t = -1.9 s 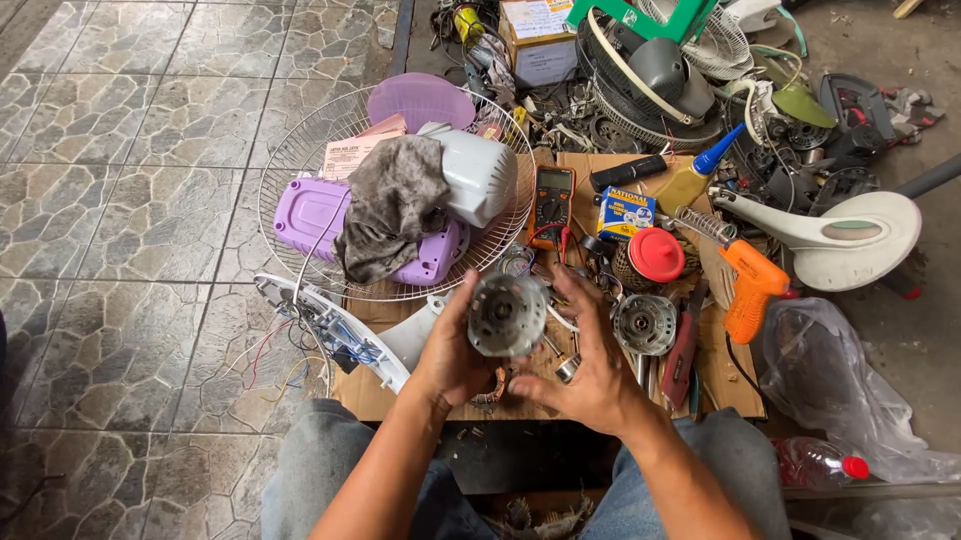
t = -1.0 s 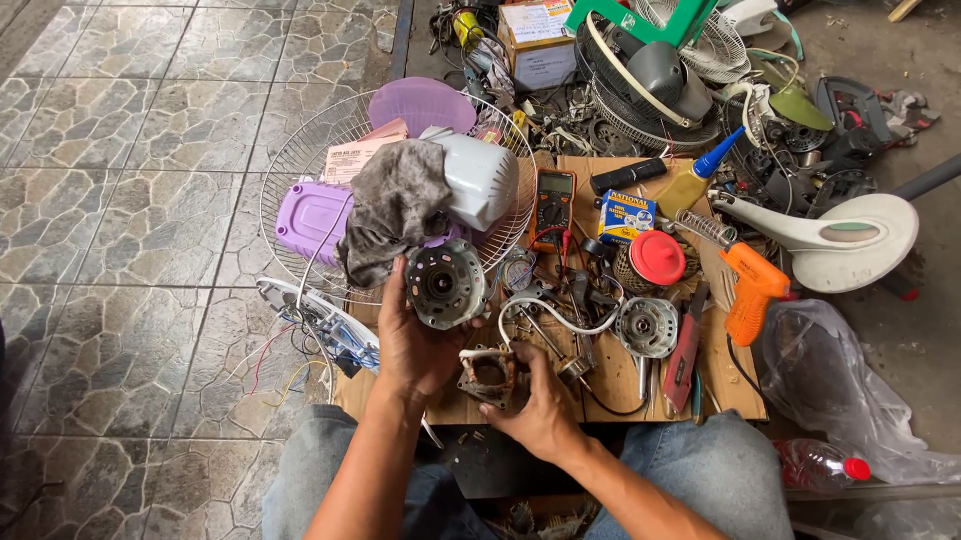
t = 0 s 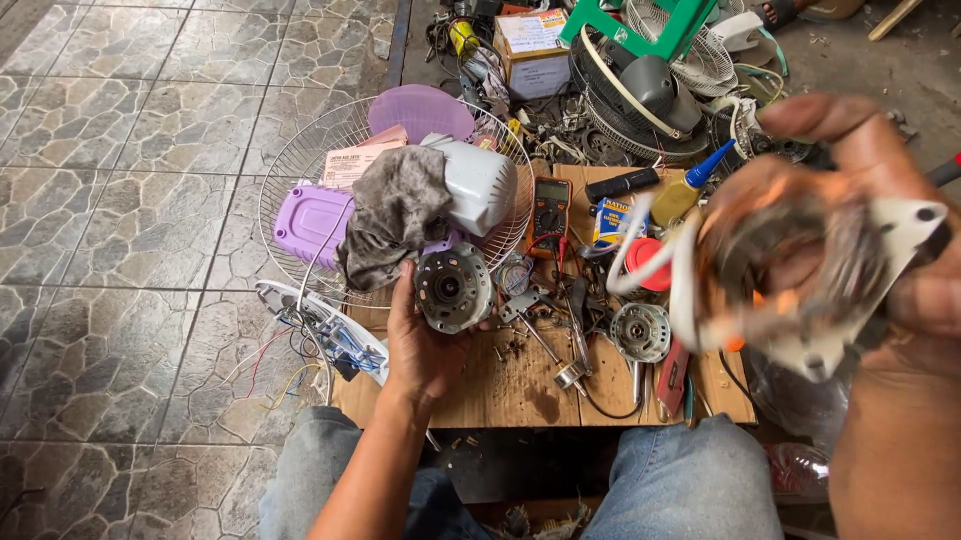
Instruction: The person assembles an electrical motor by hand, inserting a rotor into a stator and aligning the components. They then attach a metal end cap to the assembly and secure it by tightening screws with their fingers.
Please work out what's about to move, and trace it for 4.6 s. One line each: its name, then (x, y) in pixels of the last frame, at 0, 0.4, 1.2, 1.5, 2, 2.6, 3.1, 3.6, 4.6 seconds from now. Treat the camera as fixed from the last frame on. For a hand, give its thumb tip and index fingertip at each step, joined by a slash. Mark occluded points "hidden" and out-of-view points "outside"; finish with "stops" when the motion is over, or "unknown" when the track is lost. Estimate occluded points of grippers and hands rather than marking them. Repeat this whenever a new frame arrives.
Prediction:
round perforated metal end cap: (453, 288) (452, 289) (454, 290) (536, 342) (566, 349) (553, 343) (546, 331) (542, 346) (528, 358)
copper-wound stator with white cable: (803, 273) (668, 305) (651, 240) (664, 146) (592, 272) (591, 310) (584, 313) (561, 315) (566, 365)
left hand: (408, 264)/(456, 254) (412, 270)/(444, 255) (413, 270)/(447, 252) (498, 307)/(543, 303) (536, 321)/(568, 304) (535, 330)/(545, 279) (546, 345)/(525, 281) (525, 330)/(552, 314) (515, 318)/(568, 336)
right hand: (938, 299)/(779, 131) (703, 280)/(617, 268) (677, 273)/(646, 230) (632, 183)/(681, 120) (570, 302)/(606, 270) (587, 312)/(586, 256) (584, 304)/(581, 296) (571, 324)/(577, 306) (557, 393)/(553, 324)

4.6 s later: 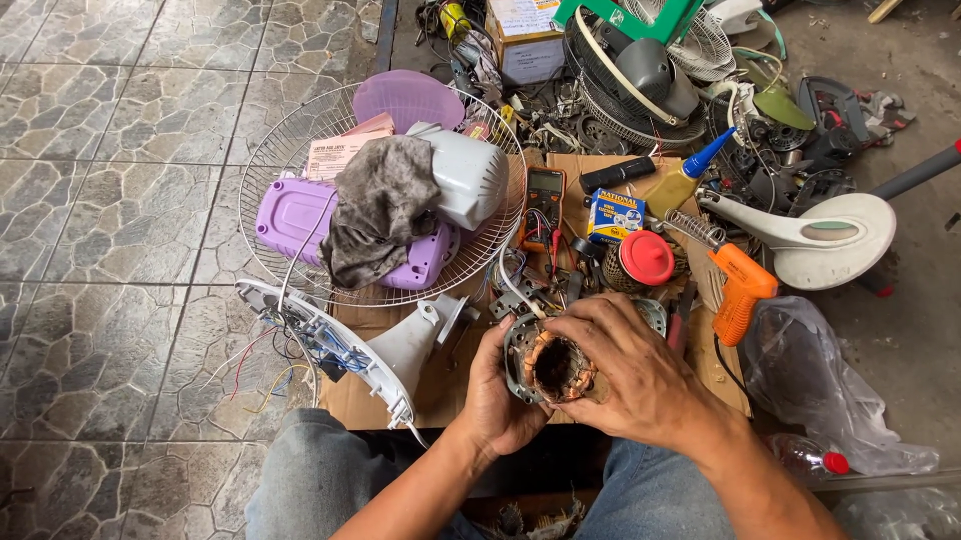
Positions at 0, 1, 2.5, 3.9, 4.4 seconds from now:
round perforated metal end cap: (521, 359) (518, 358) (484, 332) (494, 340) (495, 339)
copper-wound stator with white cable: (560, 366) (553, 364) (505, 329) (524, 340) (524, 337)
rotor with steel shaft: hidden hidden (561, 371) (660, 401) (654, 394)
left hand: (508, 318)/(563, 335) (507, 314)/(560, 328) (459, 292)/(518, 296) (479, 301)/(524, 306) (478, 302)/(527, 307)
right hand: (551, 396)/(547, 326) (548, 408)/(536, 310) (546, 386)/(570, 357) (644, 426)/(685, 360) (638, 424)/(667, 358)

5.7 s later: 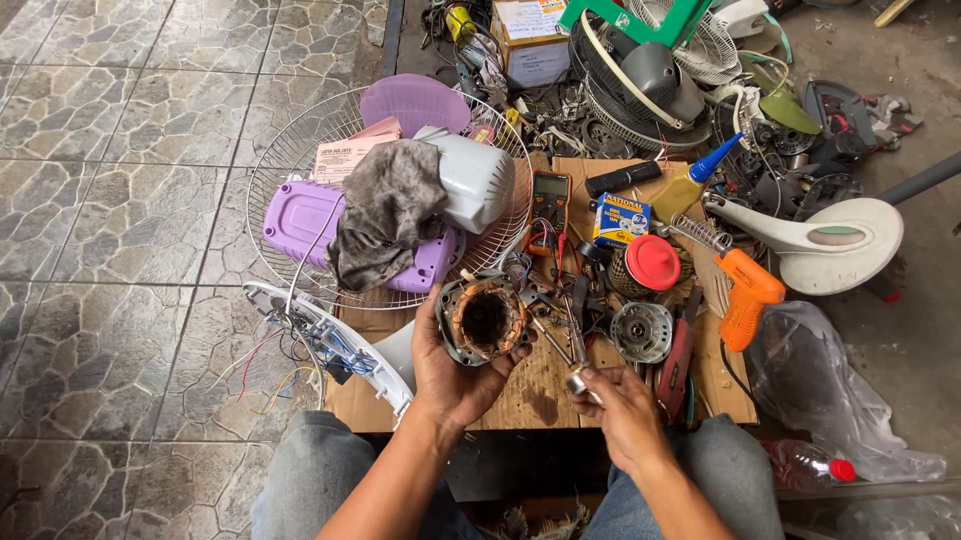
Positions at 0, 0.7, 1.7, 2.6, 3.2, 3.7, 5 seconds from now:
round perforated metal end cap: (466, 322) (507, 340) (543, 336) (516, 373) hidden hidden (499, 376)
copper-wound stator with white cable: (485, 318) (536, 336) (589, 322) (642, 300) (631, 307) (594, 325) (528, 305)
rotor with steel shaft: (580, 382) (554, 373) stops
left hand: (440, 285)/(491, 288) (484, 304)/(538, 301) (525, 315)/(562, 305) (527, 399)/(492, 357) (552, 381)/(538, 372) (534, 377)/(534, 368) (515, 335)/(509, 293)
right hand: (590, 379)/(592, 375) (579, 367)/(596, 310) (587, 344)/(621, 290) (662, 299)/(662, 263) (649, 314)/(649, 271) (594, 350)/(614, 292) (595, 308)/(636, 282)

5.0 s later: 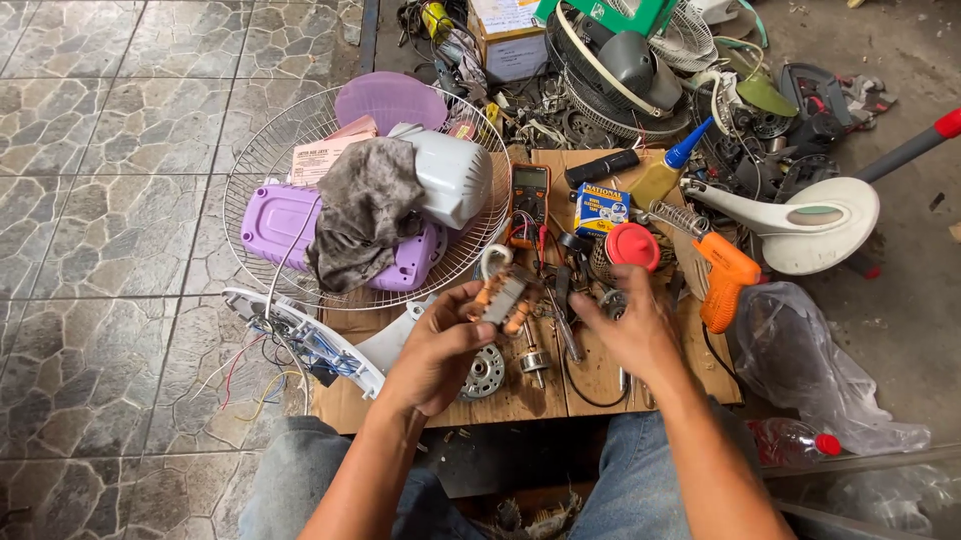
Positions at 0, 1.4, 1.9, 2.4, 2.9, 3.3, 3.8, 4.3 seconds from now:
copper-wound stator with white cable: (506, 299) (466, 271) (437, 261) (431, 259) (439, 261) (446, 264) (460, 269) (456, 267)
rotor with steel shaft: (533, 360) (533, 360) (533, 360) (534, 360) (647, 377) (568, 390) (529, 379) (521, 368)
metal motor housing with pivot pin: (614, 307) (486, 343) (463, 339) (460, 343) (466, 347) (470, 349) stops
left hand: (493, 329)/(488, 288) (459, 302)/(444, 282) (435, 288)/(442, 267) (430, 287)/(433, 278) (440, 290)/(435, 275) (447, 295)/(432, 285) (463, 299)/(446, 269) (457, 296)/(444, 270)
right hand: (574, 298)/(615, 271) (456, 372)/(525, 292) (528, 334)/(540, 288) (514, 366)/(545, 334) (629, 414)/(652, 355) (558, 406)/(561, 355) (511, 404)/(527, 344) (506, 397)/(512, 329)

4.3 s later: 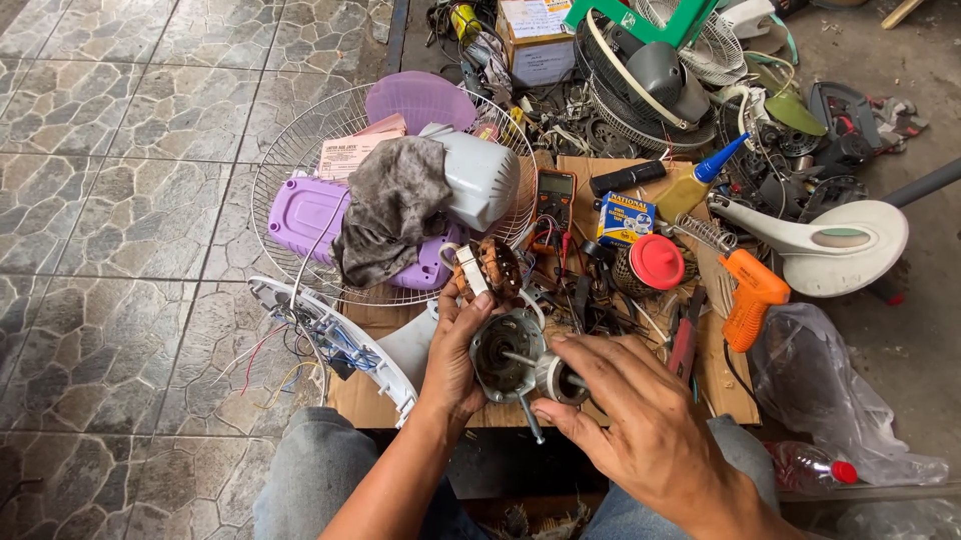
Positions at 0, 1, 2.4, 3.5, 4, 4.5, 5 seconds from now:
copper-wound stator with white cable: (485, 270) (480, 273) (490, 278) (468, 271) (496, 276) (527, 294) (565, 320)
rotor with steel shaft: (560, 376) (568, 384) (554, 391) (615, 338) (615, 336) (587, 345) (582, 342)
metal motor housing with pivot pin: (508, 354) (514, 358) (521, 354) (572, 339) (586, 338) (585, 348) (590, 359)
left hand: (485, 298)/(472, 272) (483, 298)/(472, 289) (494, 305)/(473, 272) (481, 294)/(463, 295) (503, 307)/(473, 277) (545, 336)/(475, 266) (566, 366)/(519, 286)
right hand: (537, 404)/(548, 336) (527, 414)/(561, 347) (523, 416)/(562, 356) (558, 389)/(631, 297) (570, 385)/(634, 295) (562, 387)/(612, 304) (553, 385)/(606, 304)

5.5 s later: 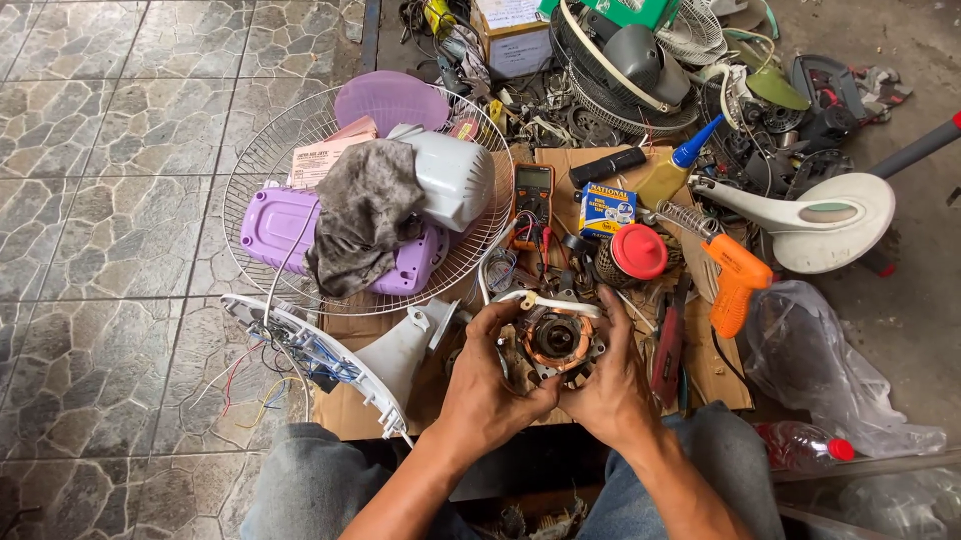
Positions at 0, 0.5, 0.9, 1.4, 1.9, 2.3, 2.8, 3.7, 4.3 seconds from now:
copper-wound stator with white cable: (556, 336) (557, 336) (553, 332) (559, 334) (563, 335) (565, 331) (583, 321) (541, 341) (542, 343)
rotor with steel shaft: (557, 337) (557, 337) (555, 334) (561, 334) (563, 335) (565, 331) (586, 319) (541, 341) hidden
metal motor housing with pivot pin: (568, 360) (562, 357) (558, 355) (562, 355) (566, 356) (568, 354) (582, 339) (537, 364) (514, 341)
left hand: (555, 384)/(506, 306) (560, 378)/(507, 311) (559, 375)/(506, 314) (566, 379)/(514, 321) (567, 381)/(514, 317) (568, 375)/(526, 313) (529, 339)/(517, 305) (481, 325)/(549, 326) (487, 331)/(551, 316)
right hand: (543, 386)/(611, 293) (553, 372)/(611, 294) (546, 370)/(606, 294) (551, 368)/(608, 293) (560, 372)/(609, 293) (579, 367)/(611, 292) (561, 364)/(630, 280) (495, 392)/(595, 306) (506, 375)/(584, 278)

